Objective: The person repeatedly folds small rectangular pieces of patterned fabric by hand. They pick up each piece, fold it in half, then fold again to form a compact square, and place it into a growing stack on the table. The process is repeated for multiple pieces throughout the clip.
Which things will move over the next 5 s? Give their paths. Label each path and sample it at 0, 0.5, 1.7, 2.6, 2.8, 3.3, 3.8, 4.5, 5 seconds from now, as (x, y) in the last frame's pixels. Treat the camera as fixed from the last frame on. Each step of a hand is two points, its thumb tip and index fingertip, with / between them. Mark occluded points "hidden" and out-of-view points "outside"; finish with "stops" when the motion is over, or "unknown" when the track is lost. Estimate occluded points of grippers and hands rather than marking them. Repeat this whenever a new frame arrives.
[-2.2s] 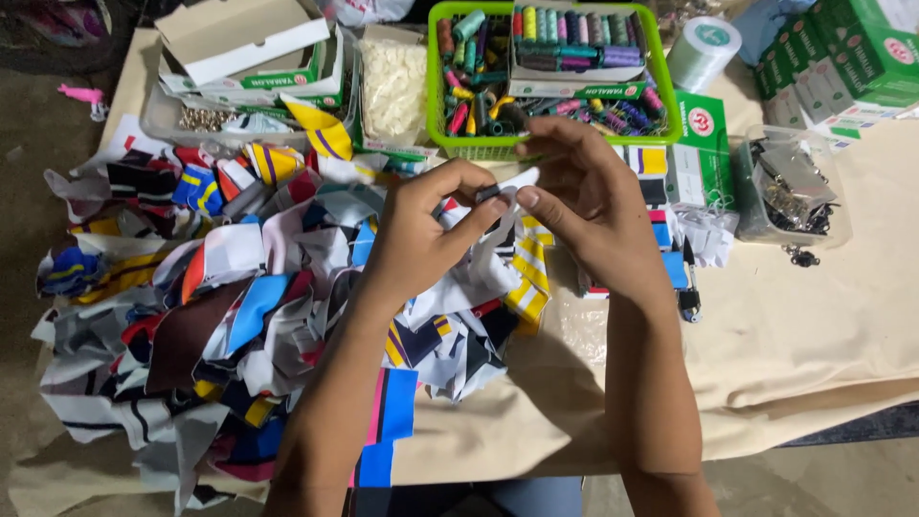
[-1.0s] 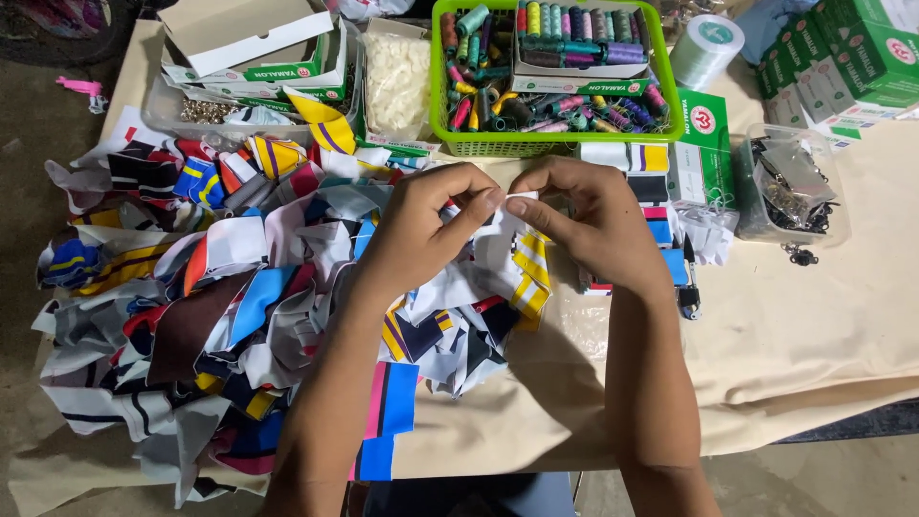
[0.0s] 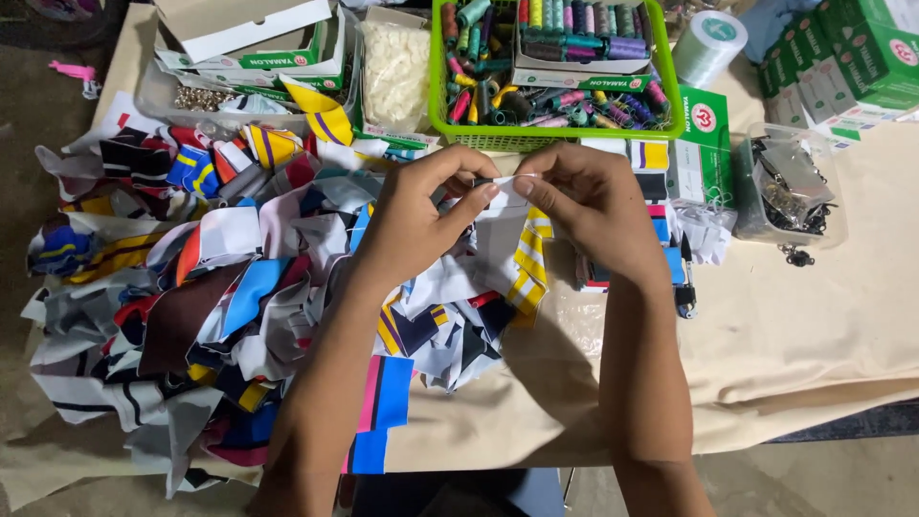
white fabric strip with black stripe: (501, 213) (498, 213) (499, 210) (493, 205) (495, 205) (501, 218) (494, 217) (591, 185) (530, 220)
left hand: (492, 184)/(501, 179) (491, 178)/(491, 170) (493, 184)/(494, 171) (482, 172)/(487, 159) (478, 174)/(485, 170) (470, 175)/(494, 182) (499, 181)/(503, 179) (488, 247)/(490, 182) (509, 214)/(503, 154)
right hand: (518, 185)/(512, 178) (515, 173)/(508, 166) (503, 182)/(496, 177) (509, 179)/(496, 166) (517, 181)/(504, 167) (536, 171)/(520, 171) (512, 179)/(512, 180) (776, 100)/(766, 107) (545, 176)/(545, 178)

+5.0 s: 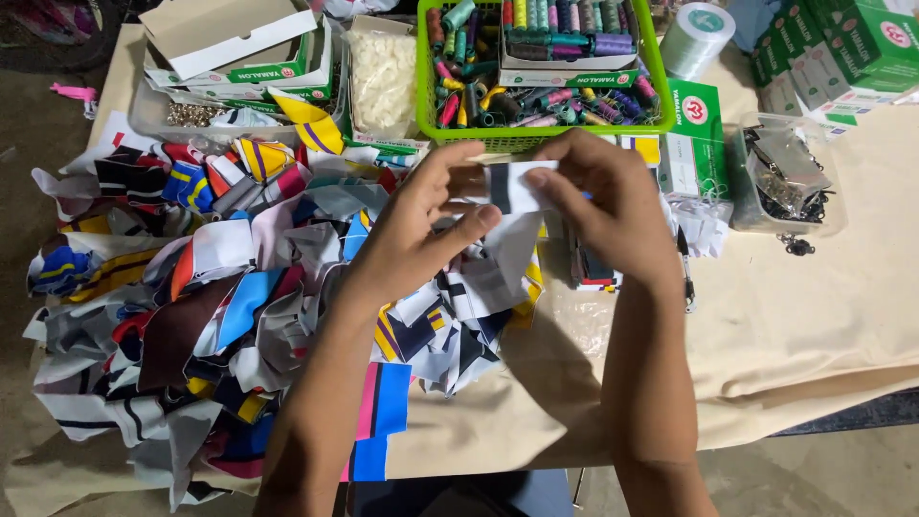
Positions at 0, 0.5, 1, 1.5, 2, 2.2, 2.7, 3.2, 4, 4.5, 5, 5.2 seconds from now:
white fabric strip with black stripe: (517, 218) (483, 220) (481, 217) (482, 212) (490, 223) (492, 224) (485, 224) (470, 210) (448, 187) (387, 218) (474, 212) (469, 209)
left hand: (493, 214)/(487, 154) (484, 190)/(484, 182) (481, 174)/(483, 169) (464, 175)/(468, 159) (462, 182)/(476, 169) (459, 166)/(482, 162) (485, 187)/(484, 174) (451, 170)/(459, 170) (283, 126)/(291, 136) (334, 114)/(336, 108) (472, 178)/(473, 176) (474, 179)/(473, 171)
right hand: (530, 174)/(530, 176) (496, 174)/(487, 161) (483, 177)/(477, 178) (493, 171)/(482, 161) (522, 175)/(507, 172) (525, 185)/(501, 186) (500, 176)/(489, 163) (464, 189)/(450, 173) (590, 252)/(572, 241) (559, 192)/(555, 158) (495, 183)/(486, 174) (487, 178)/(483, 173)

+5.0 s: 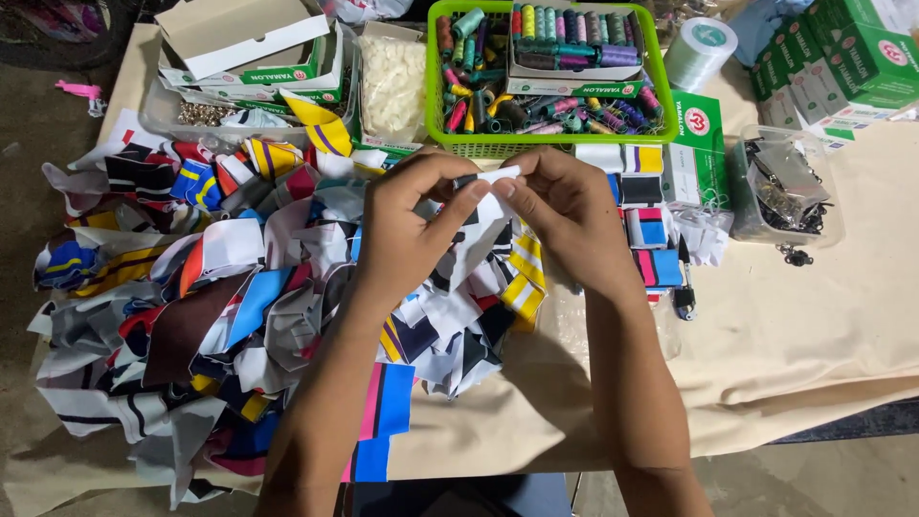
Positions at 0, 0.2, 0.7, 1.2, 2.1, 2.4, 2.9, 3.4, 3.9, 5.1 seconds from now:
white fabric strip with black stripe: (482, 215) (478, 213) (467, 217) (472, 212) (475, 221) (473, 221) (480, 223) (473, 221) (480, 231) (491, 285)
left hand: (483, 183)/(483, 180) (485, 183)/(483, 176) (450, 167)/(459, 169) (464, 169)/(462, 164) (470, 172)/(460, 167) (471, 167)/(462, 169) (471, 169)/(473, 179) (474, 165)/(467, 192) (477, 177)/(477, 176) (489, 274)/(494, 209)
right hand: (503, 188)/(495, 179) (496, 183)/(492, 179) (473, 195)/(467, 182) (484, 180)/(473, 170) (488, 184)/(481, 189) (491, 175)/(483, 197) (497, 173)/(488, 199) (483, 196)/(475, 188) (489, 188)/(480, 195) (505, 221)/(500, 227)

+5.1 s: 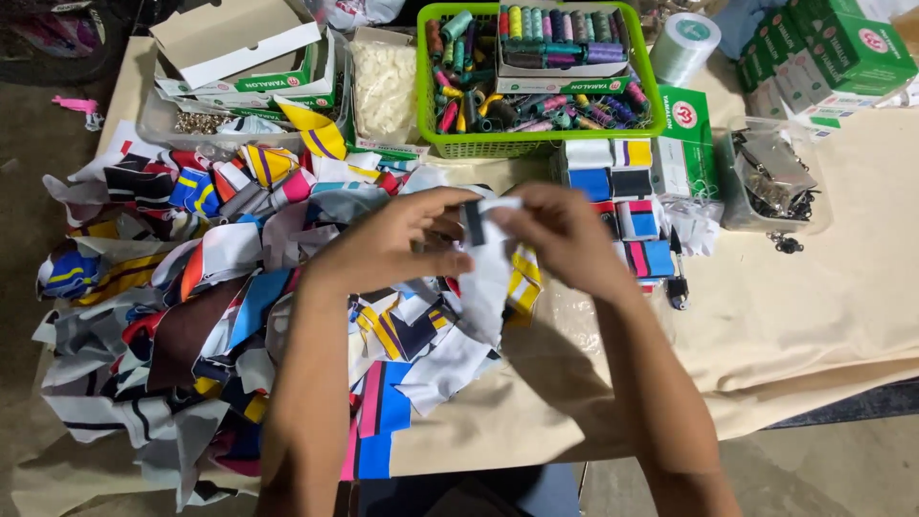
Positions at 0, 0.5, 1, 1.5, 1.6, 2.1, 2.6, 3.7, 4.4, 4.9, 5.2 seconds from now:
left hand: (479, 268)/(484, 206) (466, 221)/(464, 215) (472, 234)/(467, 228) (472, 231)/(472, 221) (469, 231)/(472, 221) (457, 228)/(469, 223) (473, 235)/(472, 224) (472, 233)/(470, 224) (459, 231)/(467, 223) (460, 224)/(470, 215) (464, 232)/(466, 228)
right hand: (495, 217)/(490, 224) (476, 218)/(472, 226) (480, 228)/(477, 235) (486, 229)/(481, 223) (485, 228)/(477, 217) (491, 233)/(481, 223) (497, 220)/(482, 209) (478, 234)/(475, 236) (480, 229)/(471, 219) (495, 232)/(479, 225) (484, 230)/(479, 210)

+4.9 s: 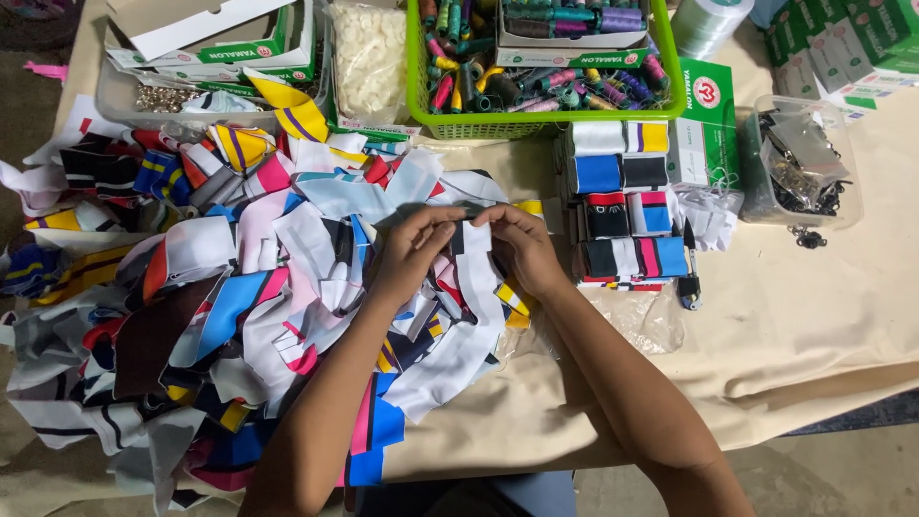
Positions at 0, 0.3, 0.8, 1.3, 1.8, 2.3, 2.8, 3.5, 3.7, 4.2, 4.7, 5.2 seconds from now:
white fabric strip with black stripe: (478, 286) (477, 281) (467, 280) (417, 255) (414, 218) (464, 255) (457, 252) (462, 250) (479, 229) (502, 236) (480, 255) (477, 255)
left hand: (453, 222)/(464, 210) (458, 229)/(460, 224) (442, 222)/(448, 222) (347, 190)/(346, 184) (300, 197)/(300, 197) (455, 235)/(458, 225) (442, 238)/(446, 230) (450, 234)/(449, 225) (493, 257)/(481, 236) (439, 273)/(437, 274) (468, 246)/(463, 224) (469, 245)/(461, 238)
right hand: (492, 227)/(474, 220) (480, 227)/(475, 204) (462, 233)/(456, 227) (440, 285)/(442, 301) (507, 241)/(488, 216) (467, 243)/(459, 228) (460, 246)/(453, 244) (463, 243)/(454, 239) (505, 210)/(492, 207) (630, 164)/(628, 155) (469, 234)/(469, 240) (473, 229)/(469, 232)

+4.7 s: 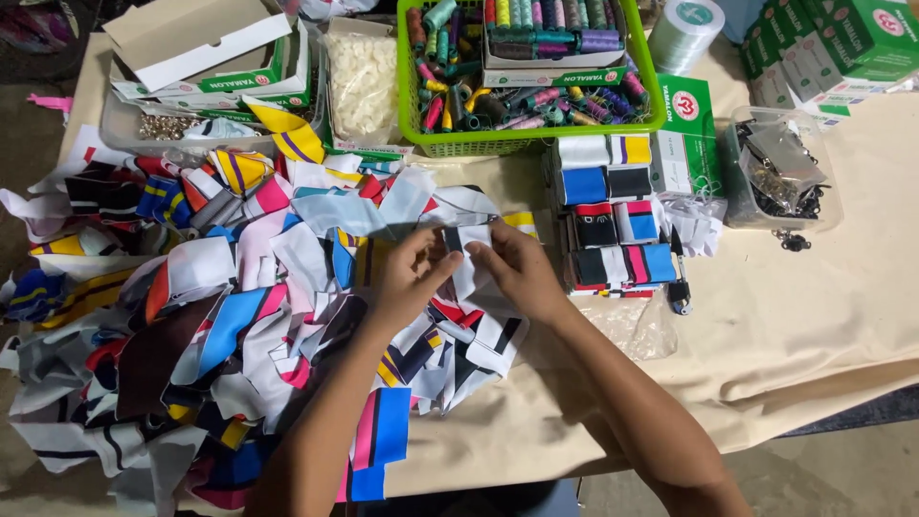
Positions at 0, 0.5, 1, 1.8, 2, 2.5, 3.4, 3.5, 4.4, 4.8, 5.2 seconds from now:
white fabric strip with black stripe: (475, 267) (473, 267) (463, 265) (465, 271) (464, 269) (403, 271) (463, 267) (461, 268) (462, 259) (495, 258) (525, 237)
left hand: (464, 259)/(459, 237) (465, 258)/(457, 252) (443, 246)/(445, 238) (457, 255)/(451, 249) (457, 250)/(452, 238) (345, 212)/(343, 206) (450, 253)/(454, 246) (450, 250)/(452, 244) (455, 252)/(454, 234) (487, 274)/(478, 246) (452, 255)/(448, 239)
right hand: (464, 248)/(464, 253) (468, 243)/(464, 245) (472, 243)/(465, 234) (469, 249)/(462, 243) (468, 245)/(460, 239) (433, 292)/(425, 291) (462, 261)/(455, 245) (464, 257)/(458, 251) (469, 251)/(460, 238) (532, 210)/(525, 202) (626, 191)/(628, 181)

